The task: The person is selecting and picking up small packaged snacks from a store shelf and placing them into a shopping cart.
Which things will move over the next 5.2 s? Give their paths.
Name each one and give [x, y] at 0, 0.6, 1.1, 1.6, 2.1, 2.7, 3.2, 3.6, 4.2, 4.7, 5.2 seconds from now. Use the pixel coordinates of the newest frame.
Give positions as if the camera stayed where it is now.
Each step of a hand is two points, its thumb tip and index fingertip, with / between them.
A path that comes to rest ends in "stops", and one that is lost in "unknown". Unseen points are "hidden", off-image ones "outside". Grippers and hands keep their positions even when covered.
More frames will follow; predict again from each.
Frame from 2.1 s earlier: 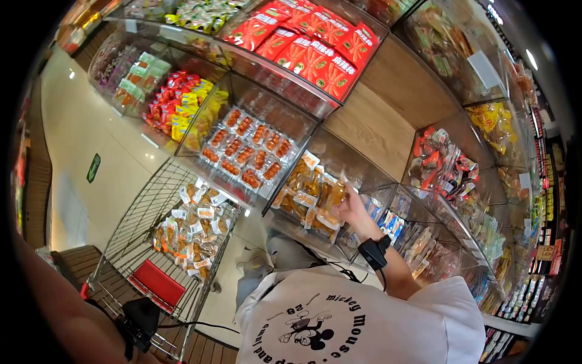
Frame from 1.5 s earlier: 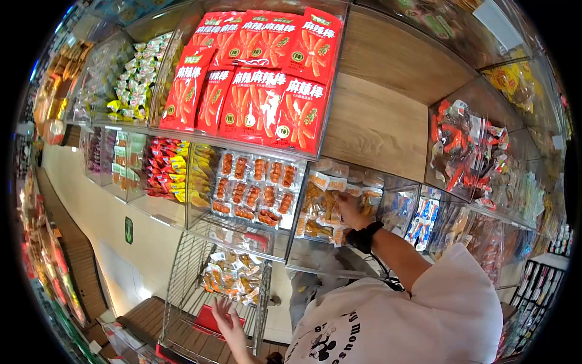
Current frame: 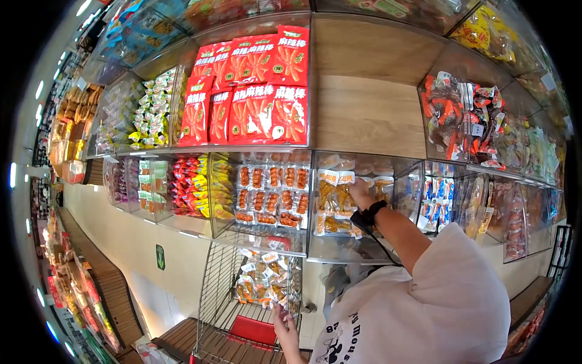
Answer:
clear duck leg snack packet with white label: [363, 188] [363, 201] hidden hidden hidden hidden hidden hidden hidden hidden hidden
clear duck leg snack packet with white label: hidden hidden hidden hidden [254, 245] [245, 266] outside outside outside outside [375, 200]
left hand: [290, 316]/[279, 307] [282, 350]/[271, 344] [276, 355]/[270, 353] [270, 355]/[267, 354] [270, 355]/[267, 352] [272, 356]/[269, 353] outside outside outside outside [314, 322]/[309, 314]
right hand: [347, 183]/[353, 183] [359, 213]/[364, 209] [324, 259]/[320, 256] [264, 271]/[263, 266] [252, 237]/[247, 232] [246, 272]/[245, 267] outside outside outside outside [371, 208]/[371, 207]

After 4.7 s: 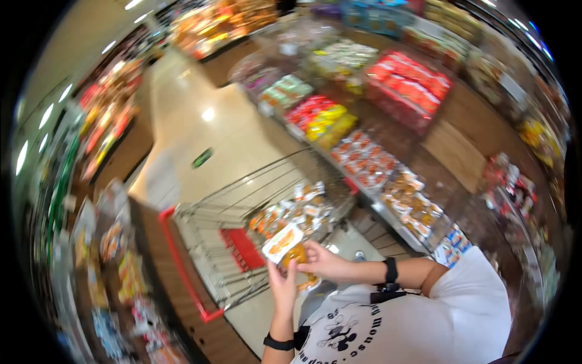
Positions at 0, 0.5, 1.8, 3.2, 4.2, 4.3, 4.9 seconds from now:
clear duck leg snack packet with white label: [291, 254] [429, 205] [426, 208] hidden hidden hidden hidden
drumstick snack packet with orange and green trim: hidden hidden hidden [282, 207] [404, 157] [422, 155] [457, 161]
left hand: [293, 261]/[278, 248] [357, 227]/[353, 224] [298, 230]/[297, 226] [260, 257]/[258, 251] [386, 152]/[384, 152] [408, 157]/[404, 152] [453, 173]/[446, 149]
right hand: [299, 267]/[296, 249] [424, 208]/[424, 207] [425, 208]/[428, 210] [289, 211]/[286, 199] [408, 183]/[422, 180] [425, 175]/[434, 176] [460, 183]/[467, 183]

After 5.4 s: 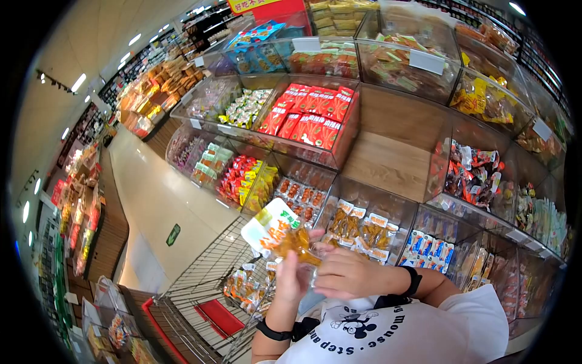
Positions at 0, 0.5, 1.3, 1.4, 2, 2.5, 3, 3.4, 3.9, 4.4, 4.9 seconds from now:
drumstick snack packet with orange and green trim: [291, 241] [279, 247] [286, 252] [285, 255] [281, 263] [285, 259] [298, 244] [298, 242] [294, 245] [293, 248] [294, 253]
left hand: [286, 251]/[315, 232] [264, 258]/[300, 228] [268, 246]/[293, 221] [264, 248]/[293, 222] [264, 254]/[298, 227] [245, 274]/[272, 247] [288, 269]/[288, 257] [296, 263]/[279, 254] [293, 265]/[270, 250] [294, 270]/[264, 243] [299, 279]/[265, 240]
right hand: [324, 286]/[324, 279] [333, 260]/[338, 241] [322, 297]/[320, 303] [321, 304]/[318, 307] [321, 315]/[314, 312] [326, 310]/[320, 311] [329, 301]/[322, 300] [326, 307]/[316, 304] [329, 286]/[336, 284] [332, 282]/[333, 285] [340, 271]/[345, 271]

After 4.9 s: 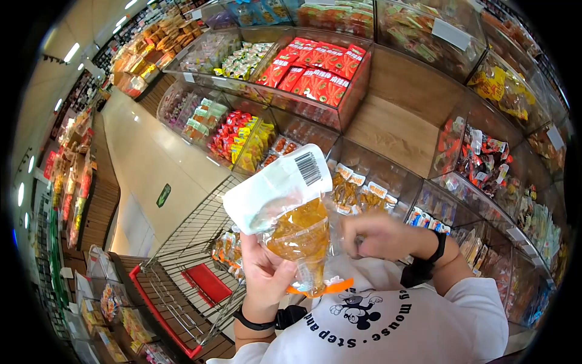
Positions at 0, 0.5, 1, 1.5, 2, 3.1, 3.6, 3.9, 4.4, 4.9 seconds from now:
drumstick snack packet with orange and green trim: [294, 226] [311, 224] [319, 207] [318, 189] [337, 200] [384, 204] hidden hidden hidden hidden
clear duck leg snack packet with white label: hidden hidden hidden hidden hidden hidden hidden [238, 203] [256, 211] [187, 219]
left hand: [299, 260]/[257, 207] [306, 256]/[271, 201] [307, 232]/[282, 201] [342, 219]/[324, 185] [329, 209]/[335, 209] [252, 263]/[255, 260] [222, 293]/[222, 291] [221, 289]/[221, 288] [220, 289]/[220, 286] [171, 224]/[172, 217]
right hand: [352, 254]/[355, 253] [342, 229]/[352, 235] [348, 214]/[355, 223] [333, 217]/[333, 211] [340, 212]/[338, 210] [371, 222]/[375, 212] [301, 182]/[298, 173] [243, 211]/[245, 203] [258, 212]/[259, 211] [218, 232]/[218, 224]

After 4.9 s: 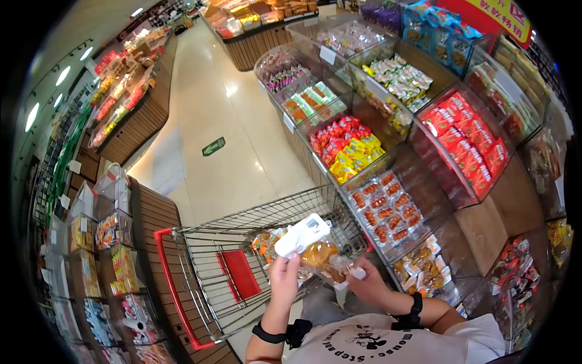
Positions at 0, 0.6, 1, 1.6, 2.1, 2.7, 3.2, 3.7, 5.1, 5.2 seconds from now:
clear duck leg snack packet with white label: [315, 250] [396, 303] [402, 283] [406, 266] [406, 268] hidden hidden hidden hidden hidden
clear duck leg snack packet with white label: hidden hidden hidden hidden [326, 232] [326, 232] [313, 228] [324, 229] [418, 291] [419, 292]
left hand: [296, 254]/[296, 242] [380, 320]/[384, 305] [403, 266]/[408, 256] [328, 289]/[328, 281] [267, 298]/[267, 292] [269, 303]/[270, 300] [270, 292]/[270, 289] [313, 213]/[311, 212] [418, 293]/[422, 287] [421, 292]/[425, 287]
right hand: [346, 279]/[351, 272] [405, 331]/[408, 315] [416, 303]/[398, 291] [409, 273]/[411, 271] [410, 271]/[416, 269] [317, 229]/[322, 226] [308, 234]/[318, 225] [322, 243]/[337, 227] [425, 294]/[426, 292] [424, 298]/[424, 296]

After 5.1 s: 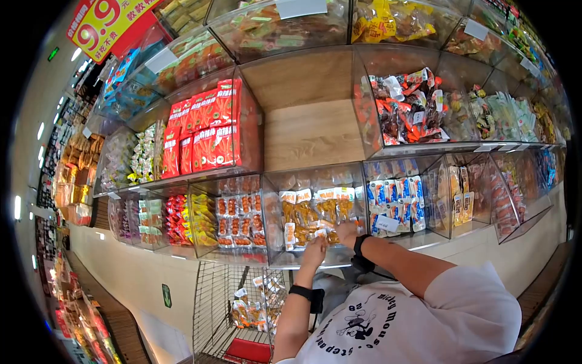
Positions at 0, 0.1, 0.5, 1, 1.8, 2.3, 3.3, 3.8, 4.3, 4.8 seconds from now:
drumstick snack packet with orange and green trim: hidden hidden hidden [242, 310] [242, 310] [229, 316] outside outside outside outside
left hand: [323, 246]/[323, 237] [319, 248]/[318, 240] [277, 298]/[274, 288] outside outside outside outside outside outside outside
right hand: [341, 231]/[341, 228] [344, 233]/[344, 231] [328, 240]/[328, 236] [264, 317]/[261, 314] [234, 307]/[231, 300] [226, 310]/[229, 307] outside outside outside outside

